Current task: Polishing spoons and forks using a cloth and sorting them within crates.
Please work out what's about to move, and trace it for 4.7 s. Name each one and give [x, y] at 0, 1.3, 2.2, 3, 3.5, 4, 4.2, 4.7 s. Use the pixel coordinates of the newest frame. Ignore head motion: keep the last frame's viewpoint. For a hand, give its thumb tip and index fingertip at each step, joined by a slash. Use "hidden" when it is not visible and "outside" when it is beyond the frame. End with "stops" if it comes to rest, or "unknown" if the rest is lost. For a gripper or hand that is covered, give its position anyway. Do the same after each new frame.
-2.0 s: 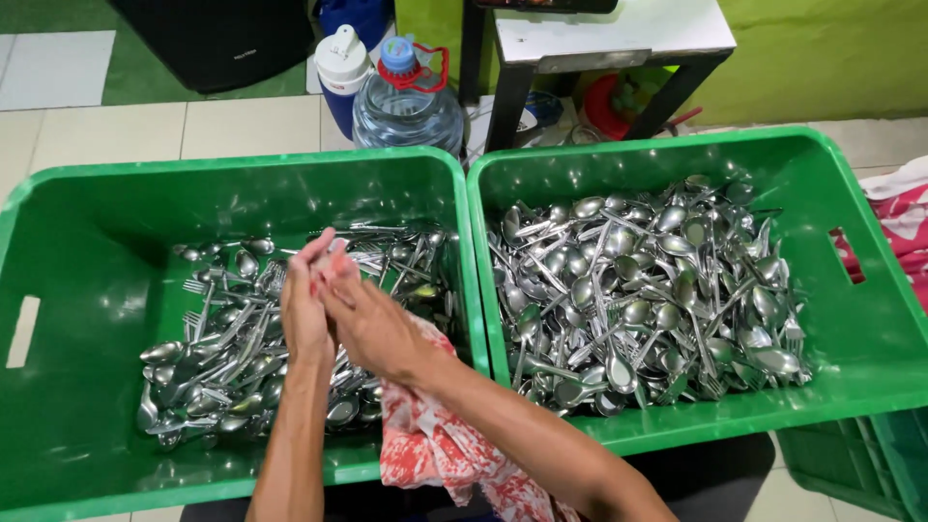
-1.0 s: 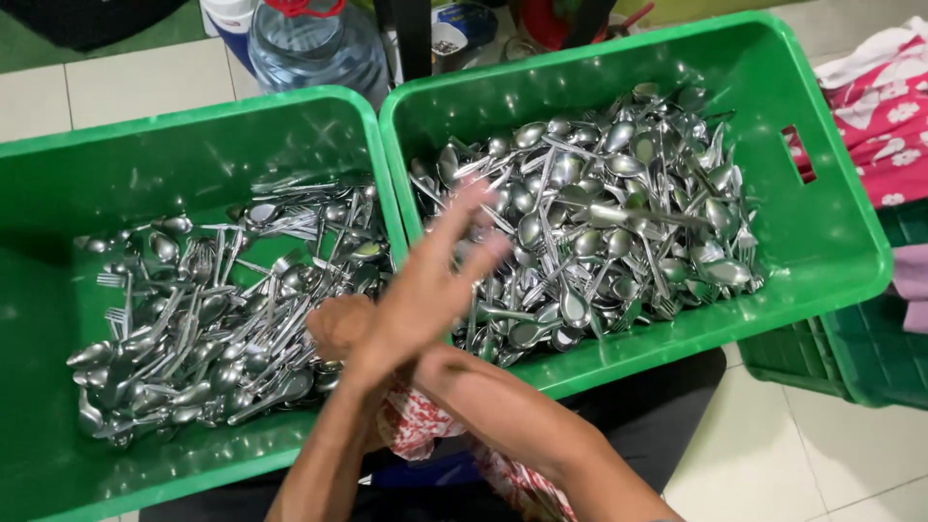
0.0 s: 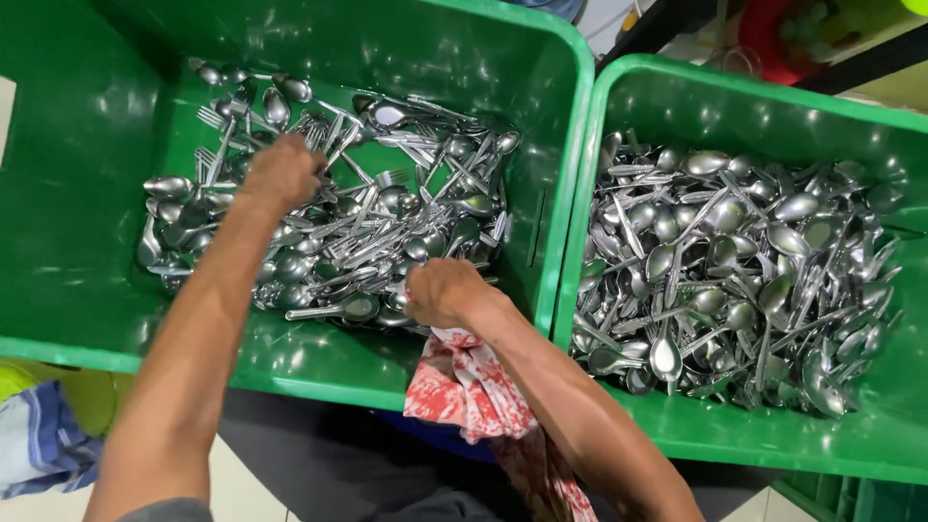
red and white patterned cloth: [467, 389] [468, 401] [480, 370] [486, 367] [483, 362] [478, 350] [479, 350] [481, 381]
steel spoon: hidden [386, 213] [422, 198] [437, 182] [435, 203] [463, 191] [449, 193] [423, 214]
left hand: [316, 180]/[314, 168] [361, 195]/[375, 208] [409, 204]/[415, 228] [402, 200]/[421, 217] [420, 213]/[422, 227] [448, 230]/[448, 211] [418, 184]/[435, 169] [417, 132]/[464, 131]
right hand: [411, 310]/[426, 304] [411, 289]/[418, 284] [441, 172]/[444, 154] [516, 138]/[510, 116] [473, 157]/[459, 149] [477, 156]/[472, 159] [480, 167]/[479, 177] [490, 178]/[472, 171]

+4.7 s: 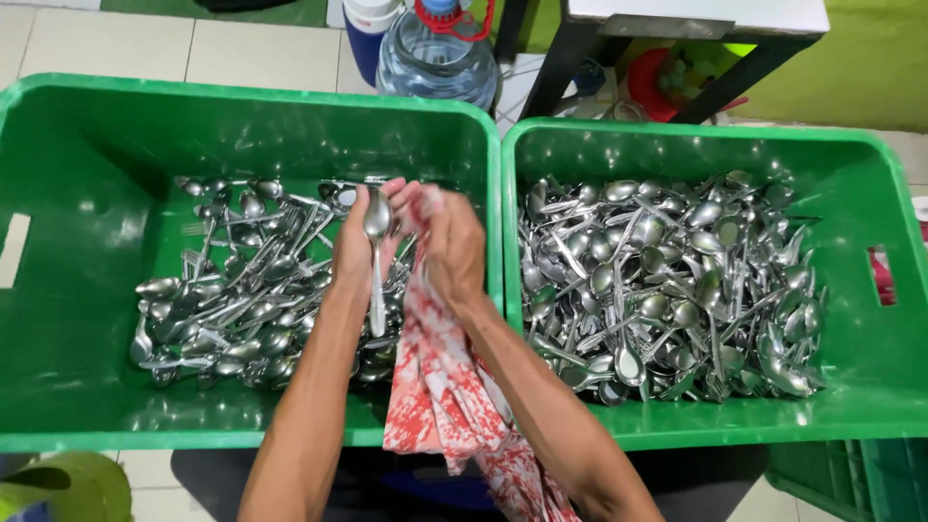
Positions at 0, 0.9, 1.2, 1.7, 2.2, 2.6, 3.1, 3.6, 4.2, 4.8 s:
red and white patterned cloth: [442, 384] [449, 421] [439, 409] [444, 400] [447, 411] [445, 397] [442, 403] [446, 412] [444, 405] [443, 398]
steel spoon: [377, 254] [322, 251] [324, 242] [325, 240] [325, 238] [324, 242] [323, 243] [323, 244] [376, 250] [376, 278]
left hand: [361, 186]/[402, 181] [262, 192]/[287, 189] [276, 182]/[298, 160] [363, 197]/[380, 181] [253, 197]/[276, 191] [259, 182]/[297, 169] [323, 185]/[357, 182] [258, 179]/[297, 164] [345, 181]/[372, 150] [363, 195]/[402, 183]
right hand: [420, 208]/[407, 207] [364, 294]/[365, 291] [363, 299]/[367, 317] [364, 241]/[355, 212] [362, 287]/[364, 274] [393, 257]/[380, 272] [364, 274]/[346, 242] [375, 306]/[367, 293] [384, 244]/[368, 201] [425, 216]/[421, 183]

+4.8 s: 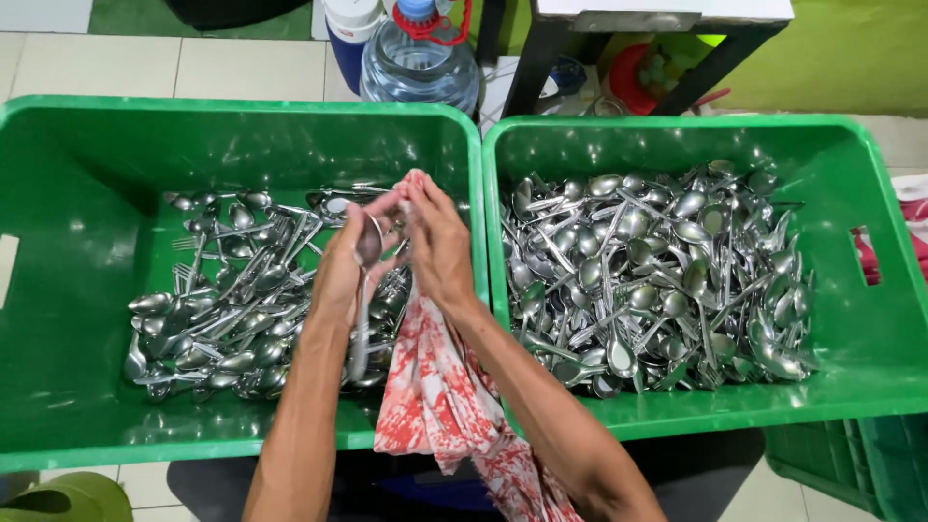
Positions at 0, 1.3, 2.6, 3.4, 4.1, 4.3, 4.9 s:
red and white patterned cloth: [435, 399] [442, 413] [443, 377] [442, 391] [448, 389] [445, 397] [436, 417]
steel spoon: [364, 283] hidden [436, 298] [391, 269] [421, 274] [411, 277] [319, 246]
left hand: [346, 201]/[386, 188] [330, 205]/[384, 178] [387, 216]/[398, 189] [368, 290]/[389, 310] [375, 219]/[388, 207] [393, 204]/[420, 191] [253, 190]/[278, 191]
right hand: [410, 219]/[404, 187] [372, 262]/[364, 232] [403, 232]/[403, 221] [393, 218]/[395, 226] [406, 208]/[400, 214] [418, 218]/[404, 239] [353, 285]/[355, 275]

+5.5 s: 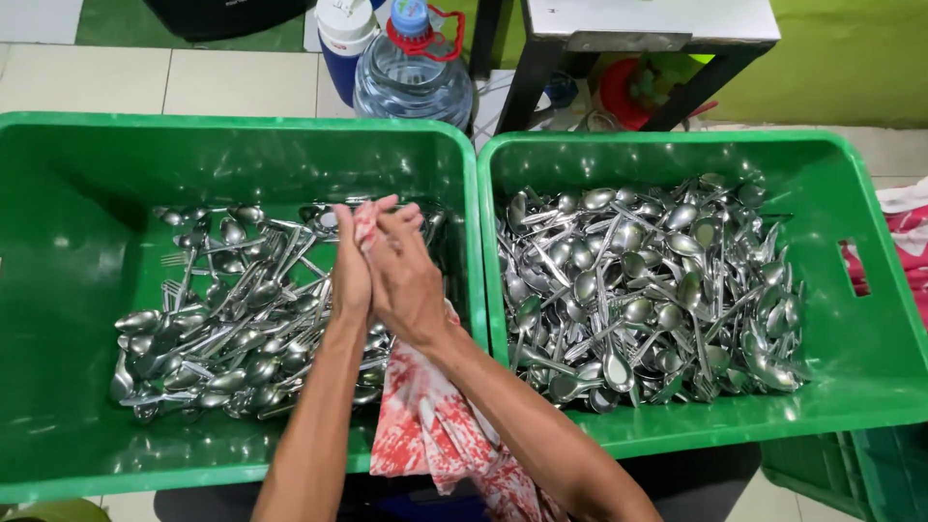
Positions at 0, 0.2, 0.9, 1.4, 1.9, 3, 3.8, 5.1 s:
red and white patterned cloth: [432, 421] [432, 432] [429, 421] [427, 405] [427, 420] [417, 423] [501, 349] [544, 483]
steel spoon: [315, 258] [317, 258] [325, 259] [353, 263] [369, 312] [267, 293] hidden hidden
left hand: [340, 186]/[385, 196] [294, 209]/[330, 205] [280, 218]/[307, 217] [340, 280]/[365, 290] [368, 348]/[365, 326] [257, 270]/[248, 256] [419, 394]/[434, 373] unknown
right hand: [367, 249]/[364, 236] [345, 288]/[347, 287] [349, 300]/[362, 322] [404, 258]/[398, 248] [395, 271]/[385, 254] [398, 370]/[396, 331] [544, 219]/[513, 159] [681, 327]/[658, 279]

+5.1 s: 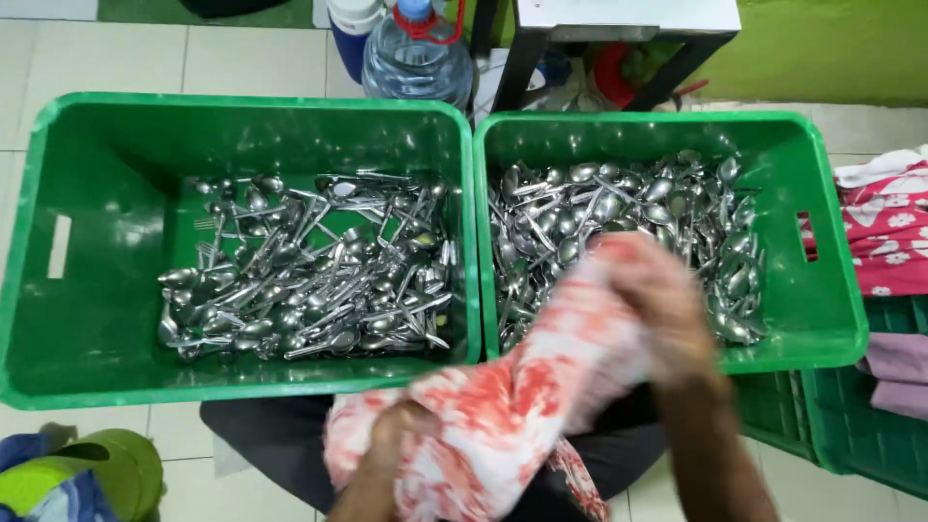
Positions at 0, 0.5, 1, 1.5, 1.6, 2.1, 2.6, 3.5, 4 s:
red and white patterned cloth: [508, 391] [466, 361] [521, 358] [456, 313] [448, 318] [442, 298] [448, 303] [442, 332] [408, 324]
steel spoon: hidden hidden hidden hidden hidden hidden [259, 229] [355, 264] [370, 260]
right hand: [614, 275]/[602, 240] [520, 363]/[497, 323] [540, 331]/[525, 308] [446, 250]/[432, 228] [440, 252]/[425, 234] [440, 234]/[430, 218] [428, 245]/[427, 230] [401, 251]/[396, 224] [388, 272]/[384, 268]

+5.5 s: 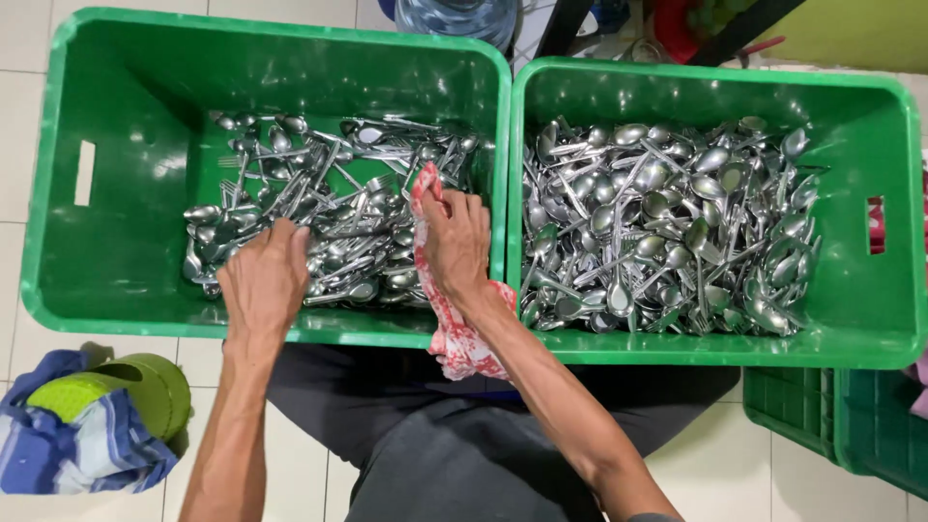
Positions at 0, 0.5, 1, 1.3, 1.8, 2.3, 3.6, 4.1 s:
red and white patterned cloth: [457, 312] [432, 317] [443, 331] [444, 327] [449, 319] [454, 330] [462, 325] [450, 319]
steel spoon: [316, 229] [392, 267] [366, 212] [368, 209] [356, 188] [401, 252] [402, 245] [398, 257]
left hand: [304, 231]/[292, 247] [358, 229]/[335, 247] [355, 209]/[340, 220] [370, 210]/[383, 217] [348, 210]/[372, 212] [396, 265]/[404, 281] [390, 275]/[410, 274] [378, 291]/[394, 286]
right hand: [434, 213]/[421, 197] [401, 238]/[389, 258] [397, 266]/[411, 276] [404, 250]/[413, 268] [431, 239]/[428, 243] [408, 218]/[417, 223] [446, 195]/[438, 188] [421, 203]/[416, 202]

